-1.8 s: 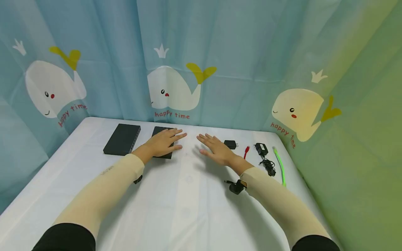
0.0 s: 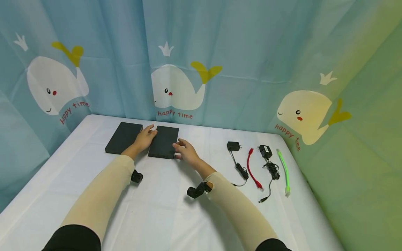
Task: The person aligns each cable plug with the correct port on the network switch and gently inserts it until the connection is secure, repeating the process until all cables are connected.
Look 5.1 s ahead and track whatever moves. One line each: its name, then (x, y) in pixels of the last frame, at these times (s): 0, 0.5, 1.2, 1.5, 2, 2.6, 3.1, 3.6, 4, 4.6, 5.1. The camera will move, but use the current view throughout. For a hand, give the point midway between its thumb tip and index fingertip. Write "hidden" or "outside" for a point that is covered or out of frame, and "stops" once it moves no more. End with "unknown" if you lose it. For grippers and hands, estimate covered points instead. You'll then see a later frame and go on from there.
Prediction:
black network switch: (163, 142) (163, 142) (166, 143) (168, 144) (174, 147) (179, 150) (185, 152) stops
left hand: (162, 127) (163, 132) (165, 133) (167, 135) (172, 137) (178, 141) (184, 143) (185, 139) (186, 137) (184, 137) (179, 138)
right hand: (183, 141) (182, 146) (183, 148) (186, 149) (192, 152) (198, 156) (204, 159) (206, 165) (204, 166) (205, 164) (207, 158)

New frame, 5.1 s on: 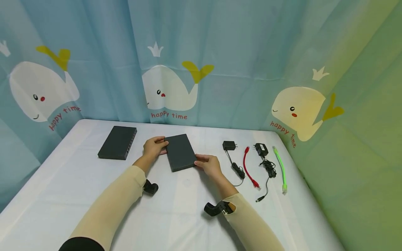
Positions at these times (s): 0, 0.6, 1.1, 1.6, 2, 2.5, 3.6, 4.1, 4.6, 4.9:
left hand: (174, 139) (172, 141) (172, 141) (173, 134) (179, 136) (175, 138) (167, 147) (168, 145) (172, 147) (173, 146)
right hand: (202, 159) (207, 154) (202, 158) (202, 158) (202, 159) (202, 157) (204, 149) (203, 155) (206, 155) (208, 153)

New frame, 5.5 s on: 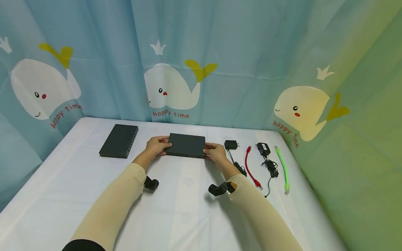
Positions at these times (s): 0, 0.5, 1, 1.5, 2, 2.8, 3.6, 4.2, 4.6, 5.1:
right hand: (212, 147) (212, 146) (217, 148) (230, 160) (234, 176) (236, 186) (233, 182) (225, 173) (219, 168) (214, 165)

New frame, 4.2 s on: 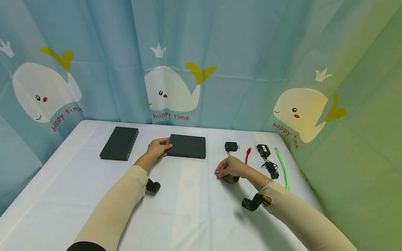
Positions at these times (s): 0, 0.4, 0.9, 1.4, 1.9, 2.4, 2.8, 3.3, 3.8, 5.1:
right hand: (226, 175) (220, 170) (215, 166) (211, 165) (208, 163) (206, 162) (206, 162) (207, 161) stops

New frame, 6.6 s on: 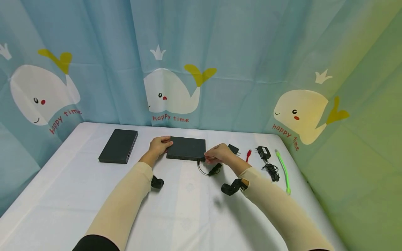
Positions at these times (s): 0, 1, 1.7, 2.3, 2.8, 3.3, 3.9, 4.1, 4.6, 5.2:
black power adapter with cable: (234, 150) (234, 150) (232, 151) (231, 150) (231, 150) (228, 148) (221, 145) (216, 144) (207, 144) (202, 145)
right hand: (213, 154) (245, 148) (245, 150) (244, 150) (242, 150) (240, 148) (233, 145) (228, 144) (218, 144) (214, 146)

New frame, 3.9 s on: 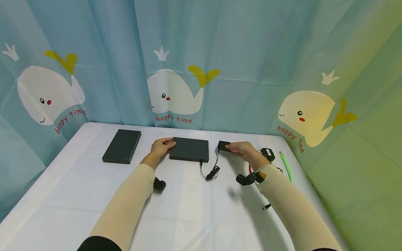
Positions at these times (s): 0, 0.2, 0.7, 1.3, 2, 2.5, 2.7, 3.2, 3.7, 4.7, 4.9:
black power adapter with cable: (224, 146) (219, 146) (210, 145) (205, 146) (199, 146) (196, 146) stops
right hand: (236, 146) (231, 146) (222, 145) (217, 147) (213, 146) (210, 145) (209, 144) (206, 144) (207, 144) (217, 147) (215, 153)

